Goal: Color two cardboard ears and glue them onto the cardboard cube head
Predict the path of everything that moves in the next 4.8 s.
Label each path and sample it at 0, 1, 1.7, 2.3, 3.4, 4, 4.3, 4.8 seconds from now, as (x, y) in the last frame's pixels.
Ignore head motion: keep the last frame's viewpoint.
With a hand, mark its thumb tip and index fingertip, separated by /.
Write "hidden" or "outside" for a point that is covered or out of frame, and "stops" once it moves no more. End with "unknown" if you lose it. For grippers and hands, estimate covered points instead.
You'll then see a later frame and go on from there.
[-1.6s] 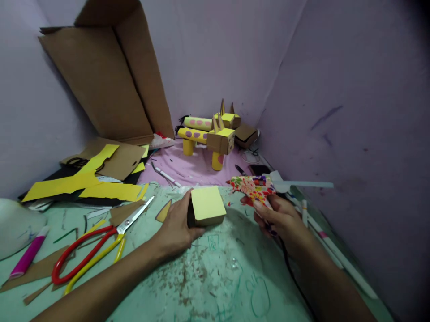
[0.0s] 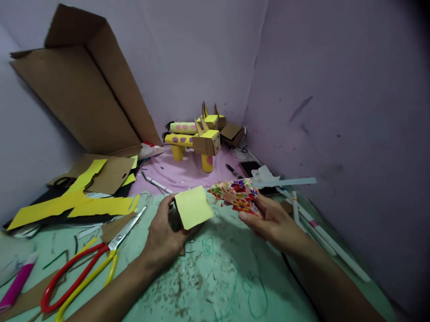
cardboard cube head with yellow top: (192, 209) (192, 210) (201, 220) (200, 217) (204, 212) (198, 209) stops
colorful patterned hot glue gun: (238, 195) (254, 182) (253, 182) (234, 193) (243, 190) (247, 188) (245, 187) (244, 189)
left hand: (195, 222)/(178, 196) (181, 224)/(182, 208) (184, 233)/(189, 220) (173, 204)/(170, 192) (198, 228)/(185, 192) (194, 224)/(186, 199) (195, 234)/(187, 202) (190, 242)/(191, 202)
right hand: (238, 213)/(233, 203) (248, 199)/(241, 192) (248, 199)/(240, 194) (228, 204)/(226, 196) (235, 195)/(232, 189) (238, 194)/(237, 189) (237, 196)/(235, 190) (237, 197)/(235, 193)

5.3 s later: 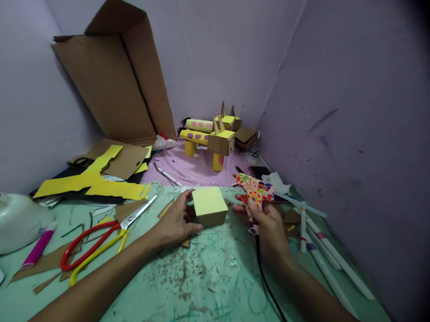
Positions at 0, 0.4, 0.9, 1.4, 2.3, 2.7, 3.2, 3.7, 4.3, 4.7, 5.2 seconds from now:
left hand: (203, 227)/(197, 192) (192, 210)/(195, 188) (217, 227)/(192, 184) (204, 216)/(192, 182) (207, 214)/(192, 185) (203, 204)/(190, 185) (207, 215)/(185, 185) (206, 218)/(197, 186) (202, 206)/(197, 190) (201, 205)/(196, 190) (206, 214)/(194, 190)
right hand: (246, 198)/(244, 194) (244, 200)/(241, 195) (241, 195)/(238, 187) (241, 199)/(240, 195) (243, 197)/(241, 192) (246, 196)/(243, 191) (242, 199)/(237, 194) (241, 197)/(238, 192) (249, 194)/(246, 189) stops

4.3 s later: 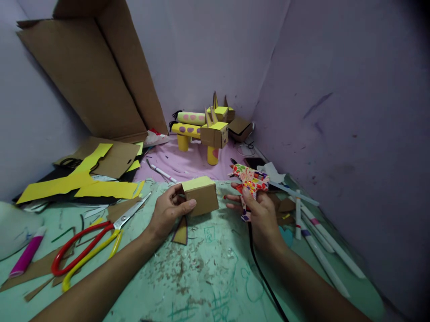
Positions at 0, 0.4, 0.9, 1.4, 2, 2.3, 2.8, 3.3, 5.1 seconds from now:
colorful patterned hot glue gun: (249, 180) (252, 179) (252, 181) (242, 190) (243, 192) (244, 193) stops
left hand: (196, 201)/(191, 185) (195, 200)/(190, 186) (201, 209)/(188, 185) (198, 209)/(184, 182) (195, 208)/(186, 182) (190, 208)/(186, 182) (189, 208)/(186, 182) (187, 210)/(186, 182) (187, 212)/(188, 183)
right hand: (243, 186)/(240, 181) (243, 186)/(241, 180) (242, 189)/(240, 182) (239, 204)/(230, 199) (243, 208)/(234, 205) (242, 208)/(236, 205) (241, 209)/(237, 206) (241, 209)/(238, 209) (239, 211)/(237, 213)

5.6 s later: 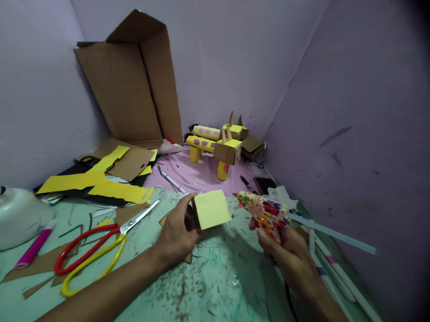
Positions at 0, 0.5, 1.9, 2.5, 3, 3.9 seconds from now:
colorful patterned hot glue gun: (265, 212) (276, 204) (261, 192) (260, 194) stops
yellow triangular cardboard ear: (189, 258) (189, 258) (228, 187) (231, 191) (230, 192) (227, 195)
right hand: (258, 227)/(252, 225) (264, 217)/(257, 210) (242, 206)/(243, 199) (241, 208)/(243, 205) stops

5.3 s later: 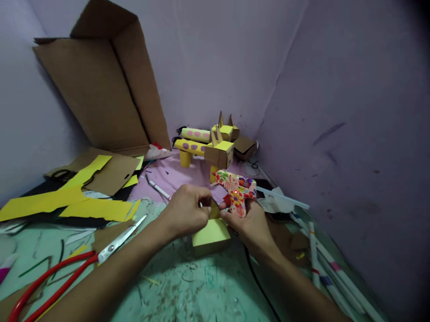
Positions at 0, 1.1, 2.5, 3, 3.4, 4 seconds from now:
colorful patterned hot glue gun: (236, 189) (245, 192) stops
left hand: (203, 210)/(209, 215) (206, 212)/(206, 221) (208, 213)/(205, 218) (208, 213)/(205, 219) (209, 212)/(210, 218) (211, 210)/(212, 206)
right hand: (221, 211)/(224, 204) (229, 210)/(229, 206) (228, 211)/(231, 206) stops

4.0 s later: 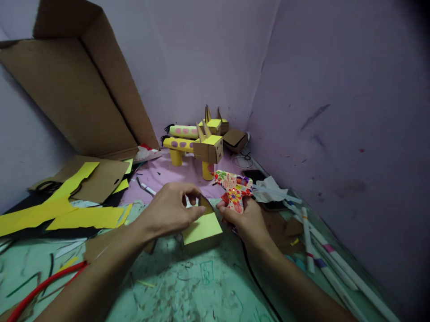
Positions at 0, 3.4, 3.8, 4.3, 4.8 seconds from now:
colorful patterned hot glue gun: (234, 188) (216, 241) (217, 238) (253, 204) (252, 187)
yellow triangular cardboard ear: (206, 206) (214, 212) (209, 211) (203, 209) (203, 206)
left hand: (201, 207)/(202, 203) (200, 260)/(188, 225) unknown
right hand: (219, 205)/(225, 201) (210, 273)/(210, 268) (213, 269)/(214, 269) (247, 232)/(231, 230) (242, 206)/(237, 197)

